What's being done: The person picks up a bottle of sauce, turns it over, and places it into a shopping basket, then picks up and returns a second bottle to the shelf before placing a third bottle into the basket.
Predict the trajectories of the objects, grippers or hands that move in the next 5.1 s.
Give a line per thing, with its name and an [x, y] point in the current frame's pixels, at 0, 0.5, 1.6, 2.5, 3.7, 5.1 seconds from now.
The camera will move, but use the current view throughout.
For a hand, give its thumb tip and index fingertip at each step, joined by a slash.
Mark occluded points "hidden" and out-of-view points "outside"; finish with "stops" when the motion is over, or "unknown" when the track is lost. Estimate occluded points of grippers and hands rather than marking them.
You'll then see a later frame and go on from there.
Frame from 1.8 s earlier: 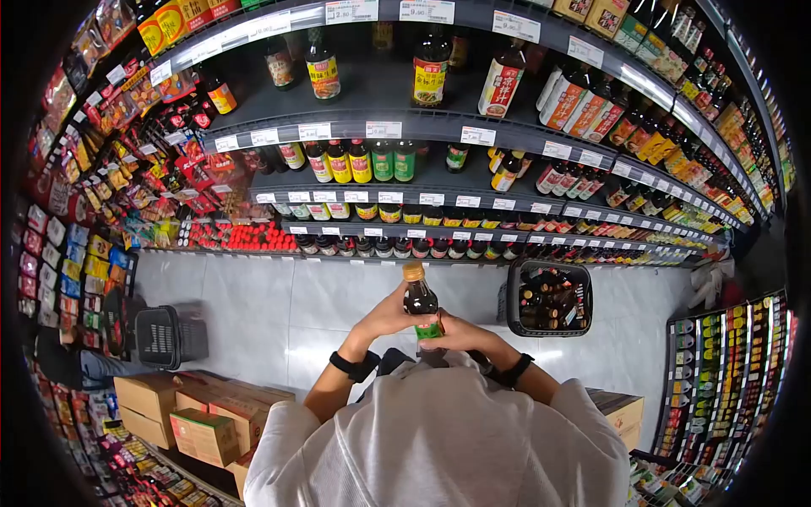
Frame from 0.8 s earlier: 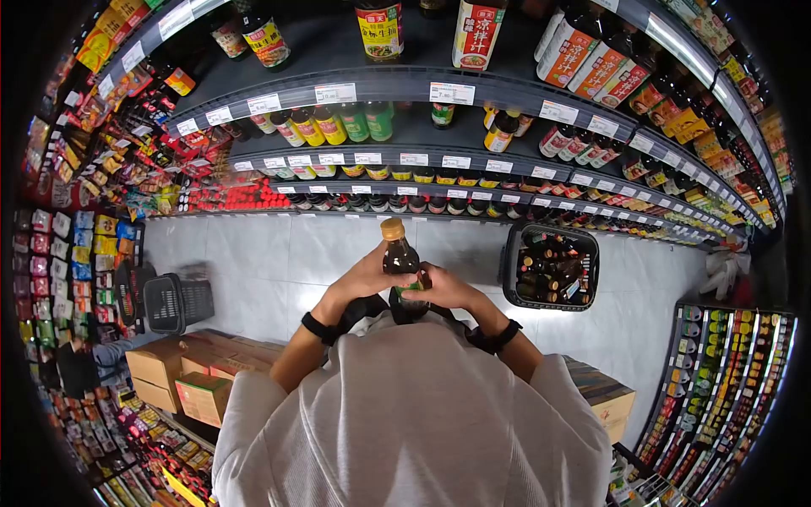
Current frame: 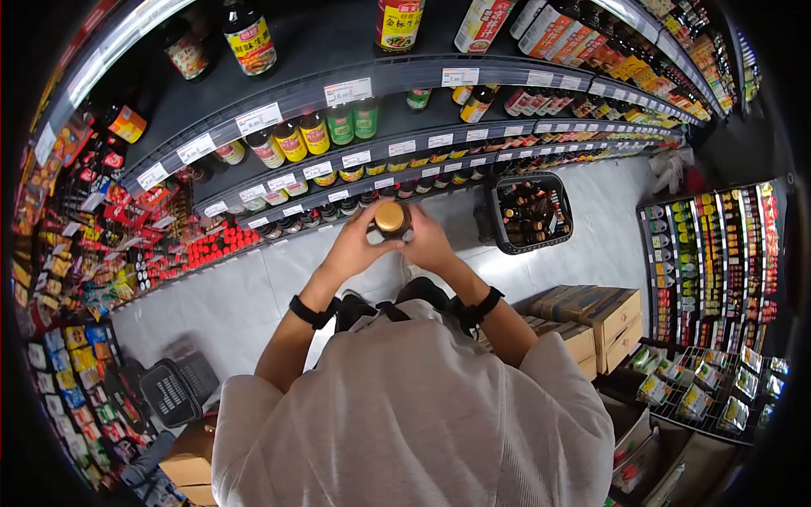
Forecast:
green-label gold-cap sauce bottle: [392, 222] [430, 122] hidden [425, 117] [431, 107] [431, 107]
left hand: [401, 245]/[390, 200] [435, 142]/[427, 104] [445, 107]/[438, 94] [430, 127]/[416, 114] [508, 216]/[503, 212] [513, 207]/[506, 215]
right hand: [395, 242]/[400, 207] [429, 144]/[438, 121] [441, 90]/[442, 84] [500, 172]/[496, 174] [554, 262]/[549, 266] [552, 260]/[548, 263]

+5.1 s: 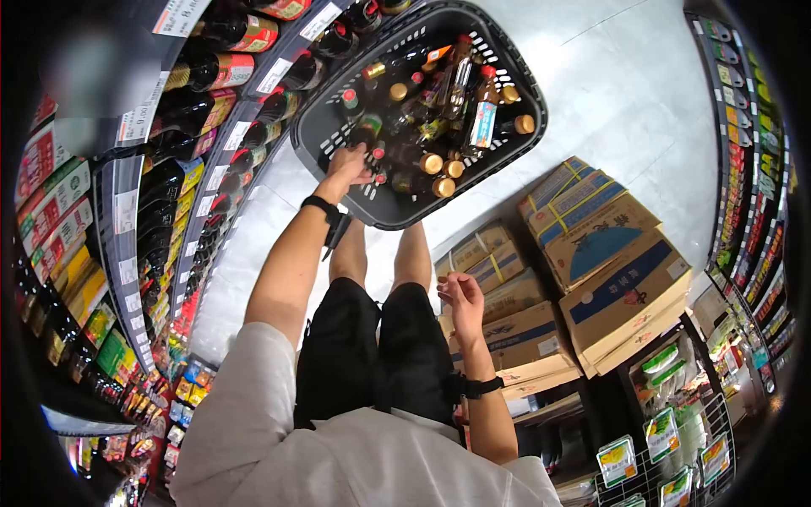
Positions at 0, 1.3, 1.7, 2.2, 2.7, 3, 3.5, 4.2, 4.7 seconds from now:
green-label gold-cap sauce bottle: [362, 134] [188, 493] [167, 449] [100, 365] [84, 324] [89, 283] [91, 287] [90, 295] [91, 312]
left hand: [364, 143]/[364, 155] outside/[169, 497] [185, 472]/[151, 457] [179, 464]/[150, 442] [177, 460]/[158, 434] [183, 452]/[168, 428] [185, 440]/[175, 421] [199, 433]/[191, 415] [185, 444]/[182, 425]
right hand: [453, 278]/[448, 277] [227, 493]/[191, 475] [182, 437]/[153, 428] [115, 372]/[94, 357] [96, 330]/[76, 317] [95, 297]/[89, 274] [91, 296]/[90, 280] [99, 305]/[88, 288] [95, 326]/[92, 299]

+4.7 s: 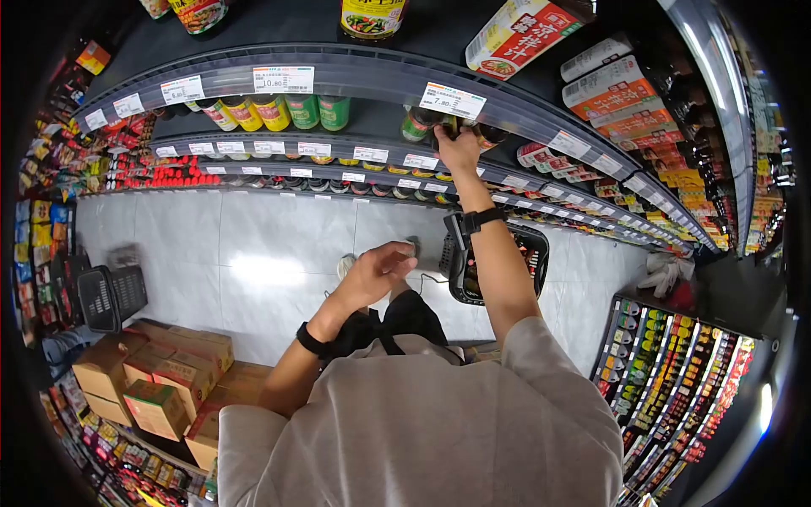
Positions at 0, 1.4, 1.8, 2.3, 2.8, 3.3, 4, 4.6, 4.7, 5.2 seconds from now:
green-label gold-cap sauce bottle: [418, 123] [421, 113] [460, 110] hidden hidden hidden hidden hidden hidden hidden
green-label gold-cap sauce bottle: [451, 128] [392, 217] [391, 221] [369, 221] [361, 230] [372, 230] [436, 180] [455, 101] [459, 96] [437, 75]
left hand: [414, 265]/[410, 253] [407, 239]/[387, 211] [400, 242]/[378, 210] [383, 243]/[360, 212] [373, 253]/[347, 219] [384, 254]/[361, 220] [440, 191]/[434, 156] [460, 109]/[452, 88] [463, 102]/[455, 84] [447, 84]/[454, 67]
right hand: [435, 126]/[454, 130] [403, 135]/[427, 123] [433, 127]/[456, 125] [440, 93]/[458, 84] [440, 69]/[450, 59] [432, 83]/[440, 72] [456, 170]/[453, 148] [465, 240]/[462, 233] [463, 251]/[460, 245] [442, 298]/[441, 292]

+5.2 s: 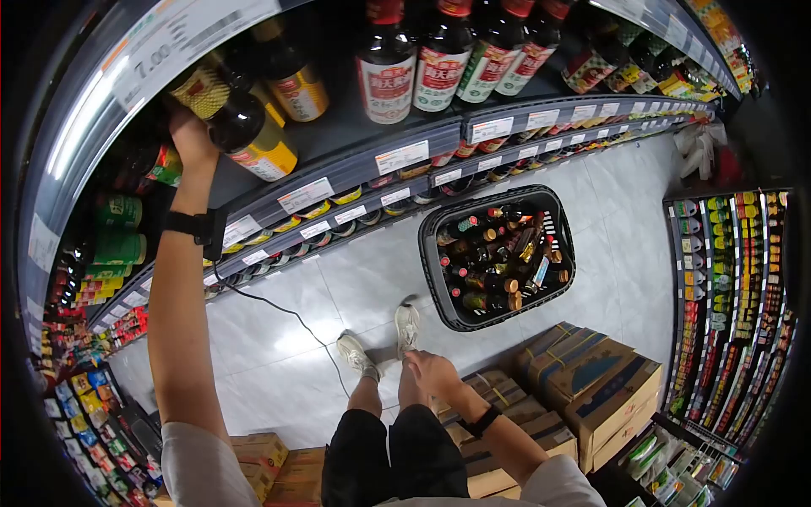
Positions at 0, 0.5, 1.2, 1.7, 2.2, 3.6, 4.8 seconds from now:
red-cap soy sauce bottle with red and white label: [387, 72] [387, 72] [377, 68] [366, 77] [371, 73] [377, 68] [381, 68]
red-cap soy sauce bottle with red and white label: [442, 66] [442, 66] [442, 66] [442, 66] [442, 66] [442, 66] [480, 56]
red-cap soy sauce bottle with red and green label: [490, 61] [490, 61] [490, 61] [490, 61] [490, 61] [535, 53] [534, 65]
red-cap soy sauce bottle with red and white label: [530, 57] [530, 57] [530, 57] [529, 54] [565, 52] stops
left hand: [214, 105]/[198, 82] [204, 185]/[207, 169] [415, 109]/[375, 70] [407, 108]/[376, 82] [411, 106]/[380, 79] stops
right hand: [411, 365]/[409, 355] [444, 347]/[447, 337] [562, 132]/[565, 121] [508, 76]/[523, 47] [543, 63]/[562, 51] [504, 74]/[538, 59] [455, 91]/[492, 62]

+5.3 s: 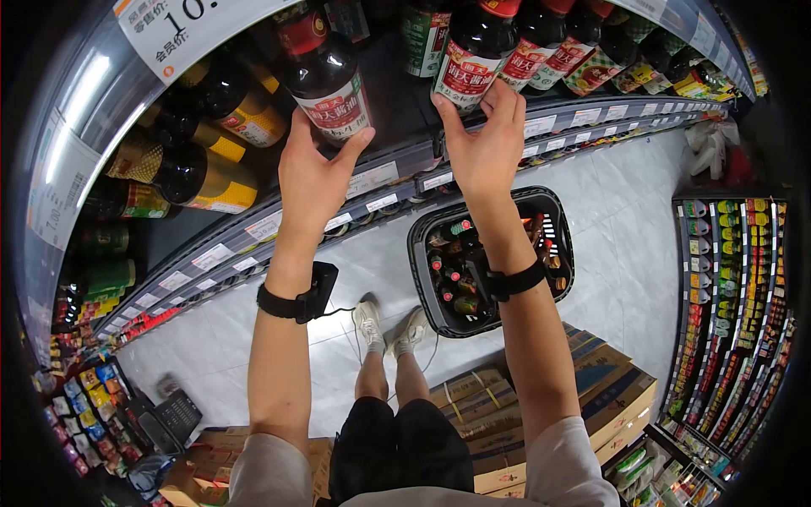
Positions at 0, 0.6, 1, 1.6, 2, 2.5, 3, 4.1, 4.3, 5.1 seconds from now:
red-cap soy sauce bottle with red and white label: [327, 89] [399, 80] [404, 119] [403, 98] [399, 86] [410, 103] stops
red-cap amber bottle with light blue label: [540, 274] [540, 274] [540, 274] [539, 270] [536, 280] [457, 288] [296, 208] hidden hidden hidden
left hand: [371, 132]/[330, 104] [426, 132]/[394, 90] [432, 131]/[420, 86] [434, 145]/[414, 109] [429, 141]/[403, 98] [433, 233]/[351, 145] [342, 246]/[300, 219] [326, 59]/[330, 44] [307, 33]/[323, 23] [355, 273]/[347, 247]
right hand: [438, 100]/[492, 76] [460, 216]/[483, 198] [459, 318]/[476, 307] [517, 284]/[535, 287] [530, 286]/[531, 276] [440, 334]/[469, 304] [350, 287]/[385, 221] [446, 341]/[454, 327] [459, 327]/[464, 318] [486, 291]/[501, 287]

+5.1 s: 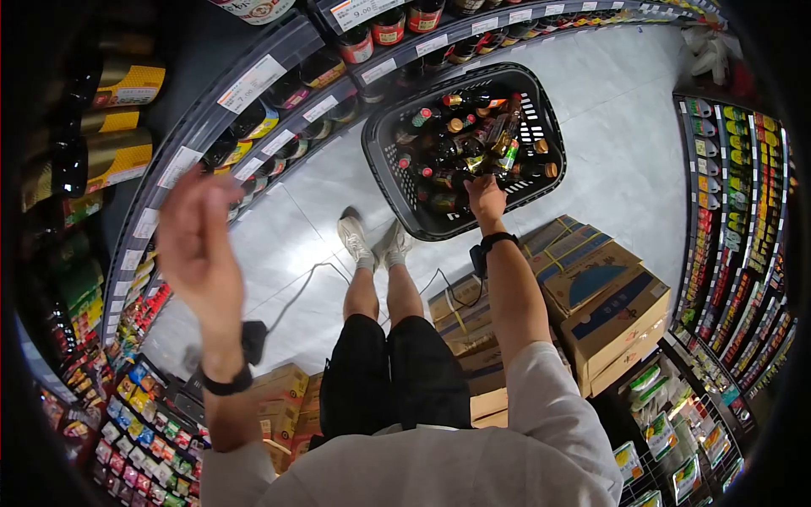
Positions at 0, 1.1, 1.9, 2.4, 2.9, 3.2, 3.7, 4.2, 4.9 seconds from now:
purple-label gold-cap sauce bottle: [466, 185] outside [201, 490] [143, 486] [151, 459] [150, 462] [147, 449] [106, 385] [67, 279]
left hand: [215, 194]/[203, 168] [387, 467]/[379, 485] [183, 487]/[173, 453] [120, 475]/[132, 467] [137, 464]/[141, 429] [138, 474]/[140, 433] [134, 457]/[142, 422] [121, 404]/[97, 370] [68, 270]/[55, 270]
right hand: [463, 185]/[480, 178] outside outside/[221, 499] [166, 505]/[137, 473] [171, 484]/[149, 445] [165, 483]/[155, 451] [162, 473]/[152, 440] [173, 383]/[163, 348] [441, 340]/[442, 341]

